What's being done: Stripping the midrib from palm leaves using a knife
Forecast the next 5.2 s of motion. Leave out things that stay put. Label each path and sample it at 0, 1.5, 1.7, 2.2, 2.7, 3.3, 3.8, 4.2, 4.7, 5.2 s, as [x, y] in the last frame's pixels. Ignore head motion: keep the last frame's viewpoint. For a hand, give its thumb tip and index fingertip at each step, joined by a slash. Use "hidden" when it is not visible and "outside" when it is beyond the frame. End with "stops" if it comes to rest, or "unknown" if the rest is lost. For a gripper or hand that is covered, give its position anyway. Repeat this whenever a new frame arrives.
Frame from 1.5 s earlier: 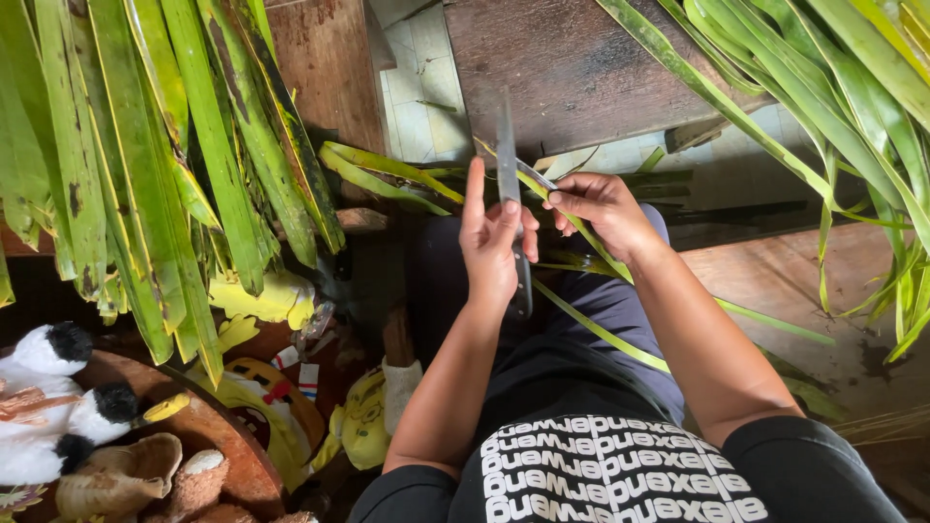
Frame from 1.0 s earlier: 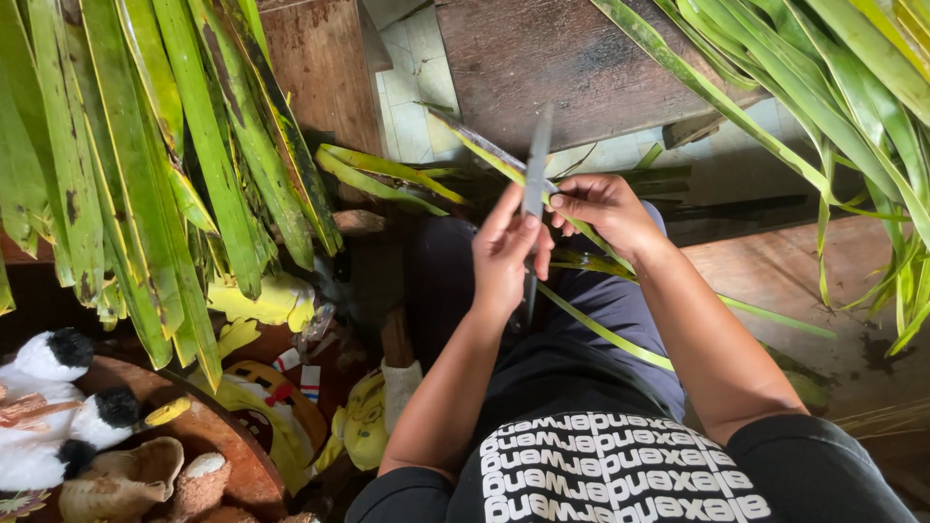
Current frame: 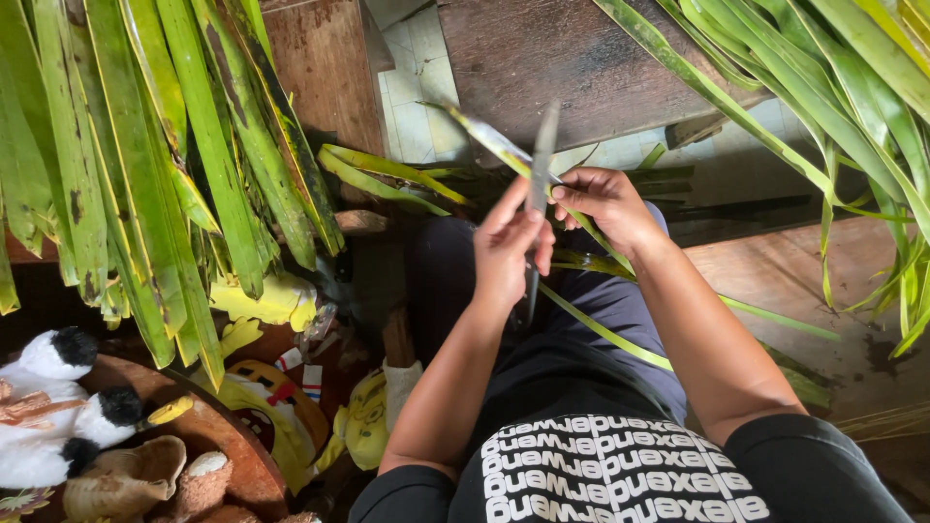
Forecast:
black-handled knife: [536, 206] [537, 208] [522, 200] [516, 198] [526, 204] [539, 207] [520, 199] [532, 207] stops
long green palm leaf with brown marks: [593, 232] [588, 223] [586, 222] [580, 224] [580, 219] [580, 218] [552, 188] [551, 181] [544, 179] [538, 177]
left hand: [537, 216]/[519, 173] [539, 216]/[524, 172] [522, 206]/[501, 166] [519, 203]/[497, 164] [528, 211]/[510, 170] [541, 217]/[523, 174] [523, 206]/[504, 165] [535, 215]/[517, 173] [537, 216]/[521, 175] [530, 214]/[512, 170]

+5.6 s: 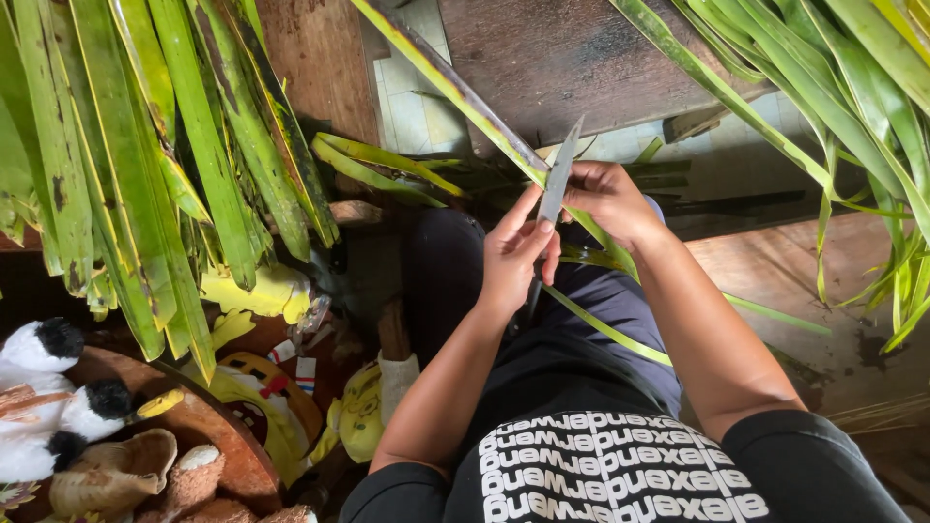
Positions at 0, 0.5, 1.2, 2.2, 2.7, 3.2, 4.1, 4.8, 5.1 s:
black-handled knife: [548, 215] [528, 202] [543, 214] [542, 214] [542, 217] [544, 218] [542, 216] [527, 209] [501, 197]
long green palm leaf with brown marks: [535, 169] [536, 173] [530, 171] [526, 166] [525, 167] [522, 163] [518, 159] [509, 159] [512, 167]
left hand: [550, 227]/[535, 181] [527, 212]/[509, 168] [546, 222]/[534, 176] [543, 226]/[532, 180] [542, 228]/[532, 184] [544, 227]/[536, 182] [541, 227]/[531, 181] [528, 217]/[512, 174] [502, 205]/[479, 165]

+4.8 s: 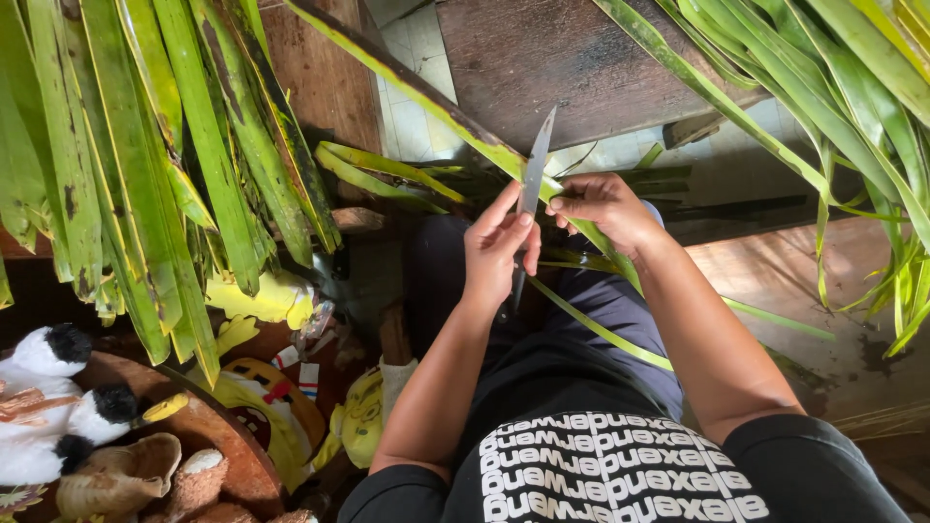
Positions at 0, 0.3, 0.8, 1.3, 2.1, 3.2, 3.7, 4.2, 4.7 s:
black-handled knife: [526, 211] [500, 199] [520, 208] [540, 222] [531, 219] [543, 223] [521, 210] [536, 215] [553, 227]
long green palm leaf with brown marks: [509, 161] [512, 169] [504, 160] [504, 153] [502, 156] [501, 152] [496, 146] [499, 145] [498, 137]
left hand: [527, 219]/[512, 176] [501, 207]/[478, 168] [523, 219]/[504, 176] [542, 233]/[528, 187] [532, 227]/[512, 179] [544, 232]/[532, 187] [524, 217]/[497, 170] [538, 224]/[522, 179] [556, 234]/[546, 184]

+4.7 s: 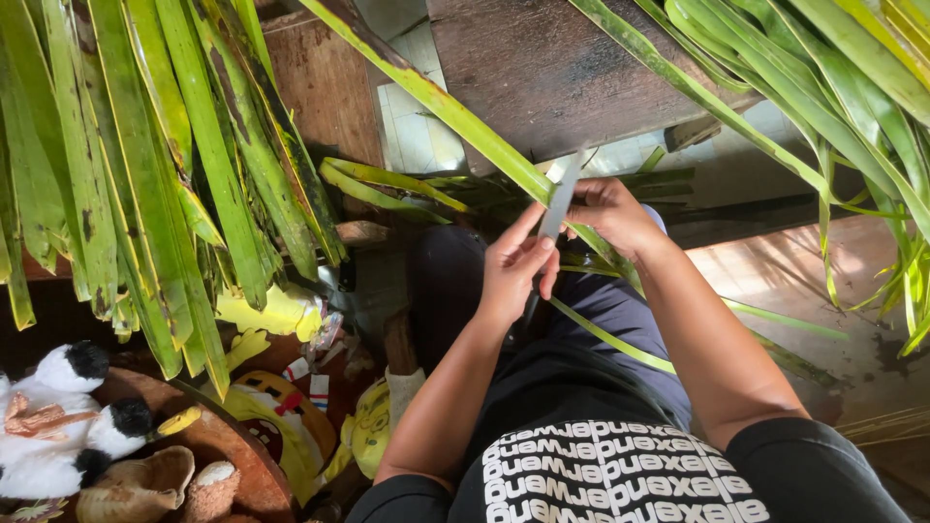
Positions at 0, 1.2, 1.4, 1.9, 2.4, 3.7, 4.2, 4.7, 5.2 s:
black-handled knife: [548, 235] [540, 229] [545, 233] [519, 216] [520, 217] [536, 221] [520, 215] [531, 225] [529, 220]
long green palm leaf with brown marks: [493, 148] [487, 143] [489, 143] [474, 144] [473, 142] [472, 127] [458, 135] [450, 144] [449, 136]
left hand: [551, 242]/[540, 193] [541, 238]/[528, 192] [546, 242]/[533, 196] [520, 224]/[501, 184] [523, 227]/[505, 186] [541, 227]/[523, 184] [523, 221]/[504, 183] [533, 232]/[521, 195] [529, 225]/[515, 188]
right hand: [556, 215]/[553, 204] [557, 215]/[555, 215] [557, 215]/[556, 215] [554, 221]/[558, 227] [559, 225]/[558, 225] [542, 209]/[541, 204] [537, 213]/[539, 212] [546, 211]/[543, 210] [545, 210]/[545, 208]

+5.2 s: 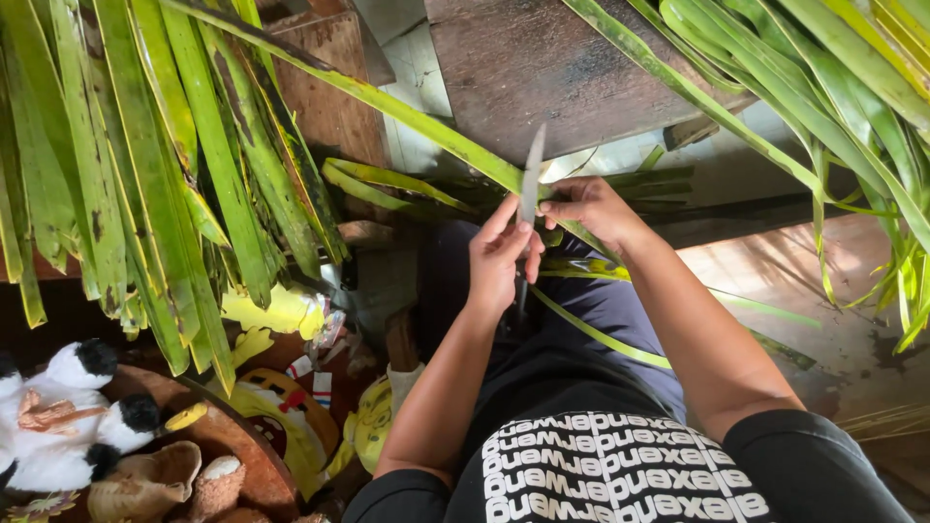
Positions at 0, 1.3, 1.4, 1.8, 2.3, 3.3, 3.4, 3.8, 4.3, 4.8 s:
black-handled knife: [526, 221] [537, 235] [524, 228] [532, 228] [542, 232] [536, 229] [543, 235] [524, 225] stops
long green palm leaf with brown marks: [446, 139] [453, 147] [450, 147] [452, 143] [456, 138] [461, 130] [464, 133] [459, 133] [459, 130] [466, 127]
left hand: [526, 227]/[512, 190] [540, 239]/[529, 202] [527, 232]/[515, 197] [534, 232]/[519, 197] [545, 238]/[531, 197] [535, 236]/[524, 197] [544, 240]/[536, 203] [524, 227]/[513, 195] [533, 227]/[523, 193] [531, 226]/[522, 194]
right hand: [542, 211]/[542, 209] [547, 222]/[549, 221] [547, 221]/[548, 221] [549, 222]/[551, 220] [544, 221]/[545, 218] [548, 220]/[551, 224] stops

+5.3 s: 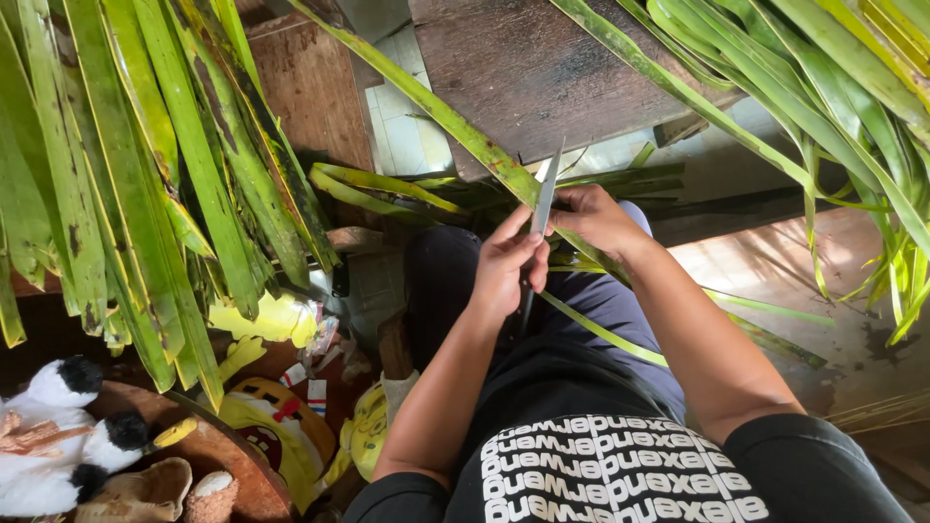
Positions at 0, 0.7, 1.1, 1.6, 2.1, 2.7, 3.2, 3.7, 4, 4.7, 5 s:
black-handled knife: [538, 231] [534, 231] [528, 229] [502, 213] [517, 225] [538, 235] [528, 228] [546, 242] stops
long green palm leaf with brown marks: [459, 128] [462, 130] [461, 130] [451, 137] [454, 131] [462, 131] [441, 124] [430, 132] [425, 136] [411, 155] [410, 154]
left hand: [539, 235]/[531, 197] [537, 236]/[529, 198] [530, 232]/[524, 200] [504, 216]/[493, 185] [520, 226]/[513, 194] [541, 240]/[534, 202] [530, 232]/[518, 189] [545, 248]/[536, 198] [546, 250]/[535, 204] [539, 242]/[531, 207] [540, 235]/[537, 207]
right hand: [539, 222]/[541, 222] [538, 220]/[538, 220] [539, 220]/[544, 227] [536, 231]/[540, 233] [541, 231]/[540, 228] [548, 222]/[544, 216] [554, 228]/[547, 222] [567, 219]/[554, 216] [568, 220]/[561, 214] [561, 220]/[572, 224] [559, 219]/[567, 218]

